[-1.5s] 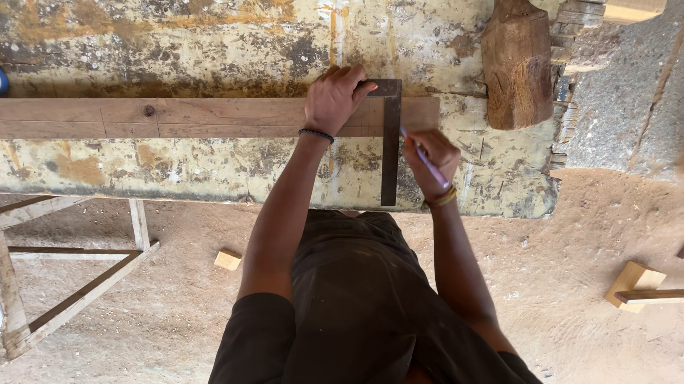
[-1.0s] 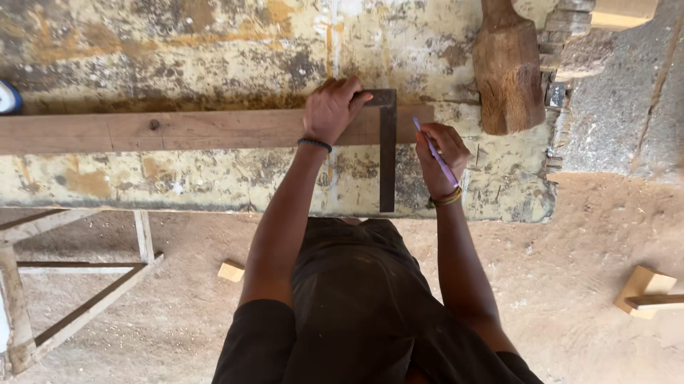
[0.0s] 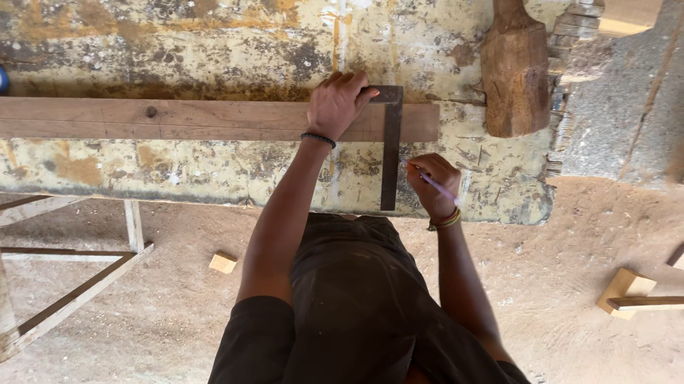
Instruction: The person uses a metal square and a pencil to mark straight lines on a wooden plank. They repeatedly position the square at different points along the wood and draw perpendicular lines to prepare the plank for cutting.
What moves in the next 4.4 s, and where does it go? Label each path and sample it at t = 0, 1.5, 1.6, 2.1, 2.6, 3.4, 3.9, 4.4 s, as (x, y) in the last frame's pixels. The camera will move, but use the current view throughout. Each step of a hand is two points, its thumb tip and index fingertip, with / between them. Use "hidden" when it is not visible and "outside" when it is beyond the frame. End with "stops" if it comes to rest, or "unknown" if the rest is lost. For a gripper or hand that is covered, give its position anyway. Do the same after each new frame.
purple pen: (436, 186) (480, 195) (474, 194) (474, 182) (456, 164) (454, 161) (458, 160) (439, 155)
right hand: (413, 160)/(413, 163) (470, 175)/(464, 167) (466, 176)/(459, 168) (467, 165)/(456, 155) (443, 142)/(443, 138) (440, 138)/(441, 132) (444, 139)/(446, 132) (427, 131)/(428, 127)

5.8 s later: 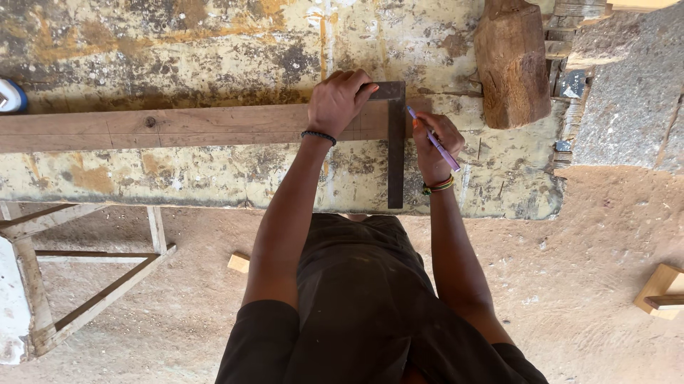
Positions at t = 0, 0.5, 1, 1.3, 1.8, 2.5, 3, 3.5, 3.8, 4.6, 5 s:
purple pen: (434, 139) (434, 138) (432, 137) (437, 156) (434, 150) (437, 162) (435, 163) (435, 166) (435, 160) (436, 145) (433, 139)
right hand: (420, 119)/(421, 114) (420, 119)/(419, 116) (417, 114)/(417, 111) (418, 131)/(418, 130) (417, 125)/(418, 125) (418, 142)/(419, 139) (418, 140)/(418, 140) (417, 143)/(417, 141) (420, 138)/(418, 137) (421, 125)/(424, 119) (419, 123)/(421, 115)

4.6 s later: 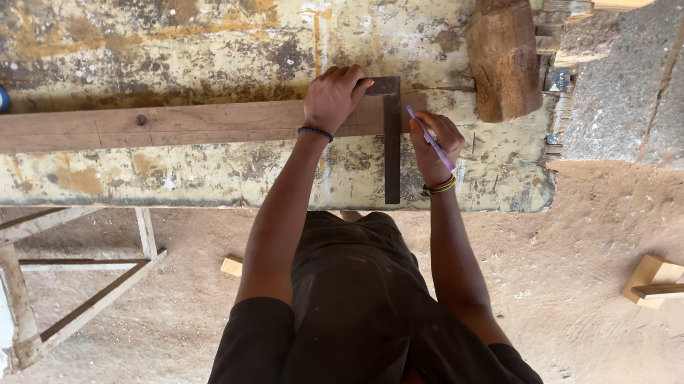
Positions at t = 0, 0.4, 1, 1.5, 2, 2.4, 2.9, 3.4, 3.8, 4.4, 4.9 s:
metal try square: (392, 126) (393, 127) (395, 125) (396, 122) (396, 122) (354, 151) (369, 192) (380, 188) (393, 227) (391, 187) (413, 169)
purple pen: (431, 139) (427, 133) (428, 157) (429, 160) (482, 180) (496, 236) (387, 241) (371, 241) (371, 266) (378, 226) (408, 206)
long wooden plank: (211, 123) (211, 123) (211, 123) (211, 123) (211, 123) (211, 123) (211, 123) (211, 123) (184, 112) (178, 104) (176, 117)
left hand: (371, 81)/(355, 82) (372, 82)/(356, 84) (373, 80)/(357, 82) (375, 76)/(359, 78) (370, 70)/(355, 63) (323, 91)/(307, 93) (332, 160)/(313, 165) (273, 141)/(240, 91) (281, 140)/(264, 82) (283, 137)/(265, 82) (273, 149)/(264, 89)
right hand: (415, 119)/(419, 112) (414, 116)/(416, 109) (413, 136)/(413, 133) (415, 141)/(415, 137) (467, 148)/(469, 148) (505, 216)/(499, 192) (359, 221)/(359, 213) (368, 208)/(363, 217) (371, 236)/(366, 245) (379, 199)/(378, 213) (401, 179)/(400, 194)

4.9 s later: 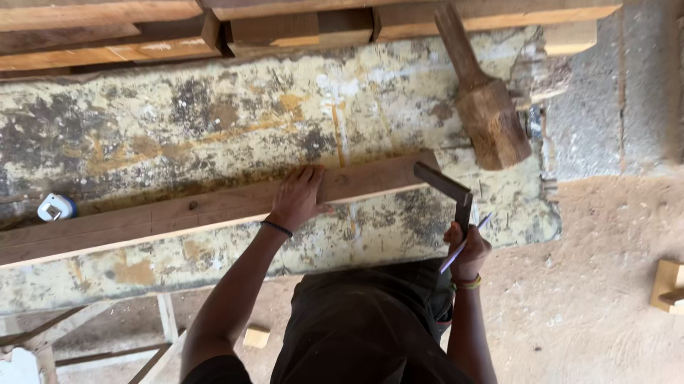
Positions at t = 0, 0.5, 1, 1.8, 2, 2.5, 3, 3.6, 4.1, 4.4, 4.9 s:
metal try square: (463, 211) (462, 212) (453, 220) (390, 233) (380, 220) (359, 222) (365, 222) stops
purple pen: (466, 243) (462, 243) (453, 253) (400, 270) (393, 265) (415, 206) (402, 204) (396, 203) (400, 207) (437, 198) (441, 217)
long wooden plank: (242, 203) (235, 203) (232, 197) (237, 203) (256, 205) stops
left hand: (332, 214)/(319, 167) (336, 198)/(332, 175) (335, 191)/(324, 174) (371, 222)/(375, 195) (349, 203)/(357, 180) (333, 211)/(335, 192) (342, 209)/(350, 192) (342, 210)/(350, 187) (337, 203)/(341, 182) (344, 205)/(350, 183) (346, 205)/(353, 184)
right hand: (455, 221)/(455, 233) (454, 220)/(453, 235) (444, 228)/(443, 244) (383, 249)/(381, 260) (379, 231)/(382, 242) (388, 200)/(397, 184) (373, 213)/(383, 190) (365, 217)/(382, 193) (375, 218)/(385, 195) (436, 208)/(431, 174) (435, 204)/(421, 188)

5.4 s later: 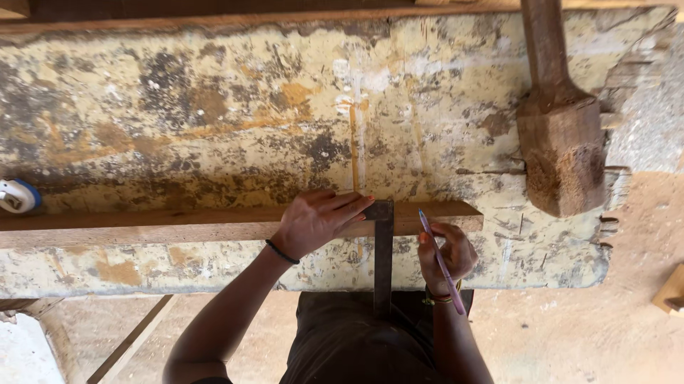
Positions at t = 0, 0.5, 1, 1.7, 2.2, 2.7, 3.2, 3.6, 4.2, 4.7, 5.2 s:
purple pen: (441, 262) (428, 273) (428, 272) (420, 274) (426, 277) (420, 270) (419, 280) (447, 287) (420, 277) (481, 277) (439, 249)
left hand: (360, 217)/(370, 196) (342, 227)/(361, 203) (360, 224)/(370, 196) (365, 219)/(375, 199) (362, 219)/(373, 197) (366, 218)/(375, 197) (365, 215)/(375, 192) (364, 213)/(374, 192) (366, 214)/(374, 193) (362, 214)/(370, 195) (359, 219)/(366, 197)
right hand: (426, 229)/(434, 223) (406, 238)/(412, 238) (406, 238)/(413, 238) (402, 240)/(408, 240) (405, 239)/(410, 239) (405, 235)/(410, 233) (403, 247)/(407, 247) (424, 239)/(424, 245) (403, 243)/(404, 242) (472, 247)/(477, 237) (422, 225)/(426, 215)

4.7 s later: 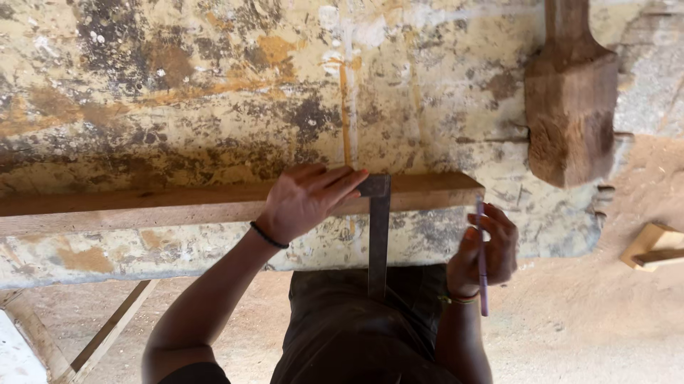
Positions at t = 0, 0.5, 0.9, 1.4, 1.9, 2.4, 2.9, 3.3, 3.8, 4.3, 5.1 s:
purple pen: (482, 256) (440, 228) (435, 226) (436, 235) (436, 235) (433, 238) (430, 237) (428, 238) (427, 254) (434, 239) (433, 259)
left hand: (355, 191)/(363, 169) (352, 196)/(360, 172) (356, 199)/(364, 169) (363, 192)/(371, 163) (363, 190)/(370, 165) (362, 191)/(368, 167) (359, 191)/(365, 168) (362, 189)/(366, 166) (294, 155)/(353, 160) (368, 192)/(372, 161) (369, 185)/(371, 164)
right hand: (473, 225)/(479, 214) (421, 202)/(425, 191) (417, 201)/(420, 192) (419, 203)/(414, 204) (421, 206)/(415, 206) (416, 210)/(411, 208) (416, 207)/(411, 207) (413, 208)/(409, 207) (411, 217)/(408, 220) (421, 207)/(422, 205) (413, 226)/(413, 228)

